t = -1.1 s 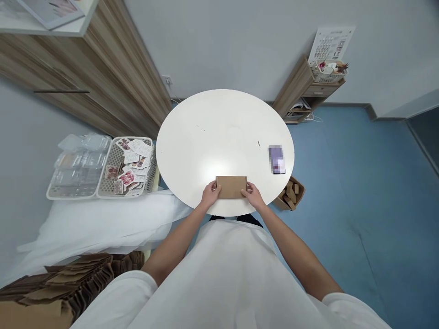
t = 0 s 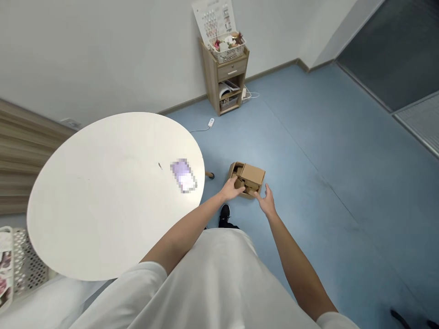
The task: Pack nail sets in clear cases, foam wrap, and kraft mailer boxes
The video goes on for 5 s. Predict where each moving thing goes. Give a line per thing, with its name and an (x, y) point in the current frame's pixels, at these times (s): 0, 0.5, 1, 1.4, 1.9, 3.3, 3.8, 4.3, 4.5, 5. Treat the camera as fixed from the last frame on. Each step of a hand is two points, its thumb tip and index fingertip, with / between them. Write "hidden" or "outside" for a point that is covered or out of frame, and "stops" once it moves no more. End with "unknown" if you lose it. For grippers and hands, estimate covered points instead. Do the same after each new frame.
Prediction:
brown kraft mailer box: (252, 175) (233, 174) hidden hidden hidden hidden hidden hidden hidden hidden
white card of red press-on nails: outside outside outside outside outside outside outside outside outside (25, 277)
left hand: (246, 188)/(240, 178) (192, 222)/(192, 215) (101, 290)/(108, 274) outside/(82, 315) outside/(44, 320) outside outside outside outside (23, 288)/(30, 283)
right hand: (256, 193)/(267, 184) (224, 208)/(225, 198) (129, 256)/(140, 247) (91, 279)/(101, 272) (75, 279)/(84, 273) (8, 295)/(7, 285) outside/(5, 273) outside outside (26, 280)/(47, 260)

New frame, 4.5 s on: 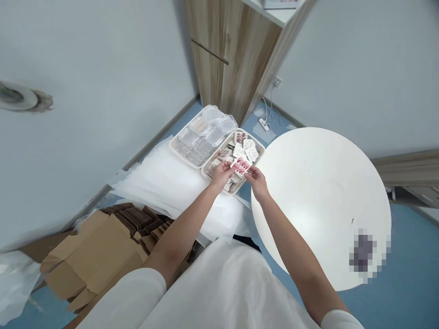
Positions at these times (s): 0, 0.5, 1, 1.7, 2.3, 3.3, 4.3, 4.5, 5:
white card of red press-on nails: (241, 166) (297, 223) (321, 253) (327, 251) (328, 252) (313, 237) (268, 190) (266, 187) (266, 186)
left hand: (237, 168)/(233, 167) (289, 226)/(282, 220) (312, 260)/(303, 252) (315, 251)/(308, 249) (317, 238)/(313, 236) (309, 232)/(305, 228) (264, 195)/(262, 187) (262, 193)/(260, 183) (259, 198)/(260, 186)
right hand: (245, 174)/(247, 166) (306, 232)/(302, 221) (330, 260)/(323, 245) (333, 259)/(327, 245) (336, 251)/(327, 242) (314, 251)/(322, 229) (267, 199)/(269, 190) (264, 195)/(268, 186) (265, 194)/(271, 183)

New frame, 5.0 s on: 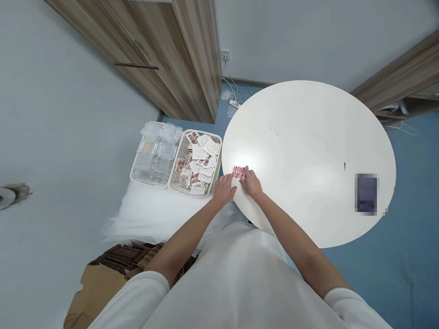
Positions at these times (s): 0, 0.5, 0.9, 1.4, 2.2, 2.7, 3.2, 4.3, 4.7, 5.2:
clear hinged plastic case: hidden hidden hidden hidden hidden hidden hidden (172, 137) (169, 142) (180, 191)
left hand: (236, 187)/(235, 175) (237, 190)/(235, 177) (236, 188)/(234, 174) (235, 189)/(234, 175) (229, 225)/(222, 212) (203, 254)/(196, 238) (174, 266)/(170, 245) (158, 141)/(165, 139) (154, 146)/(162, 142) (175, 193)/(172, 182)
right hand: (242, 180)/(245, 166) (238, 188)/(239, 177) (238, 187)/(239, 175) (240, 189)/(242, 176) (260, 207)/(254, 200) (222, 232)/(215, 226) (199, 226)/(195, 220) (178, 133)/(179, 125) (174, 137)/(176, 133) (191, 195)/(197, 187)

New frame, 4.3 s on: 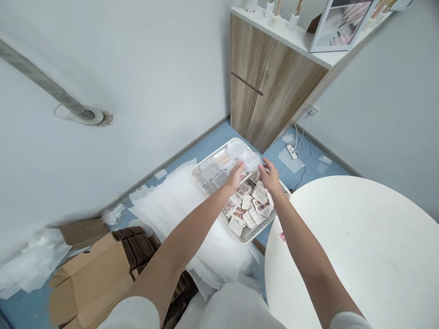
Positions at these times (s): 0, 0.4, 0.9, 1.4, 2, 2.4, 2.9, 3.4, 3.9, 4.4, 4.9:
clear hinged plastic case: (251, 164) (248, 169) (246, 232) outside outside outside outside outside outside outside outside
left hand: (241, 163)/(242, 160) (238, 166)/(240, 163) (243, 237)/(242, 218) outside/(289, 311) outside outside outside outside outside outside outside
right hand: (260, 166)/(262, 158) (258, 170)/(259, 164) (258, 252)/(263, 243) outside outside outside outside outside outside outside outside

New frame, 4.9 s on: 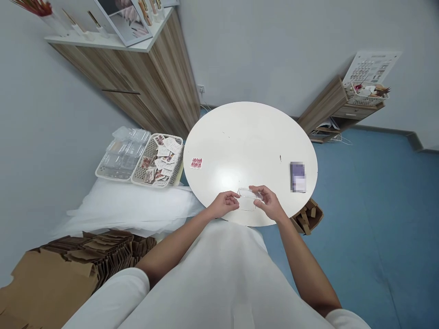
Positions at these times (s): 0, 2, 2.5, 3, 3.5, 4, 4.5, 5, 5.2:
white card of red press-on nails: (196, 163) (196, 163) (196, 163) (196, 163) (197, 164) (198, 165) (225, 181) (244, 193) (244, 191)
clear hinged plastic case: (247, 199) (244, 191) (244, 192) (245, 188) stops
left hand: (241, 207)/(240, 200) (239, 200)/(239, 195) (237, 203)/(235, 193) (193, 174)/(190, 164) (193, 171)/(194, 160) (194, 172)/(195, 160) (220, 189)/(222, 175) (238, 201)/(241, 188) (238, 199)/(242, 187)
right hand: (254, 200)/(253, 193) (250, 203)/(248, 196) (251, 202)/(254, 192) (211, 181)/(213, 170) (202, 171)/(204, 160) (203, 173)/(205, 160) (230, 190)/(231, 175) (248, 203)/(249, 188) (248, 201)/(249, 188)

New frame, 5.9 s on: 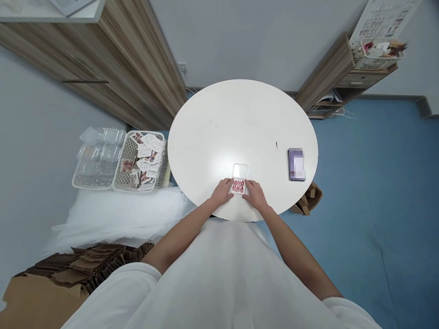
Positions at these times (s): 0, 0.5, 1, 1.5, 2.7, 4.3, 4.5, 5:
white card of red press-on nails: (238, 186) (239, 188) (238, 191) (244, 194) (240, 191) (182, 162) stops
clear hinged plastic case: (239, 185) (239, 186) (239, 189) (244, 192) (240, 191) (182, 162) stops
left hand: (233, 195)/(235, 181) (234, 192)/(233, 185) (232, 193)/(232, 185) (234, 195)/(236, 187) (233, 198)/(232, 193) (184, 173)/(172, 164) (184, 187)/(173, 176) (159, 223)/(154, 218)
right hand: (244, 196)/(244, 180) (242, 196)/(245, 183) (251, 192)/(249, 185) (257, 185)/(254, 177) (247, 197)/(248, 189) (184, 173)/(193, 161) (187, 182)/(193, 171) (164, 222)/(164, 214)

